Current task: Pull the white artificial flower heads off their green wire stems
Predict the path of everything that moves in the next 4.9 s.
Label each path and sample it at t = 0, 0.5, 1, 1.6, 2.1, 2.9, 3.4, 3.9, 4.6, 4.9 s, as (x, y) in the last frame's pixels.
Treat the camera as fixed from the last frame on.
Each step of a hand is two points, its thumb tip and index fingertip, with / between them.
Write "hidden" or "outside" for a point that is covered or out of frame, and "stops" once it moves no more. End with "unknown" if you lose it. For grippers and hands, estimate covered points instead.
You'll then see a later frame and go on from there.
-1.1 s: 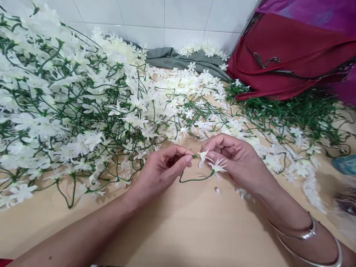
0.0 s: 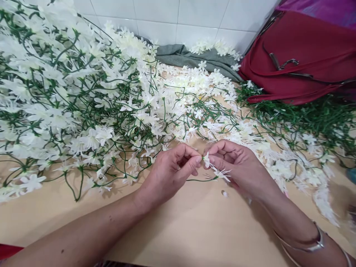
green wire stem with white flowers: (207, 171) (205, 170) (207, 165) (207, 168) (199, 181) (194, 200) stops
small white flower head: hidden hidden hidden hidden hidden hidden (214, 126) (194, 142) (191, 144) (190, 139)
left hand: (202, 158)/(200, 164) (200, 160)/(198, 166) (198, 153)/(197, 159) (200, 160)/(200, 165) (198, 172)/(193, 178) (206, 172)/(208, 169) (205, 169)/(210, 168) (194, 146)/(192, 144) (192, 144)/(188, 145) (190, 140)/(187, 142)
right hand: (205, 156)/(209, 157) (200, 155)/(206, 156) (215, 147)/(207, 142) (203, 158)/(208, 161) (218, 153)/(219, 156) (239, 146)/(231, 143) (220, 124)/(214, 119) (202, 142)/(197, 144) (211, 135)/(209, 137) (224, 122)/(221, 125)

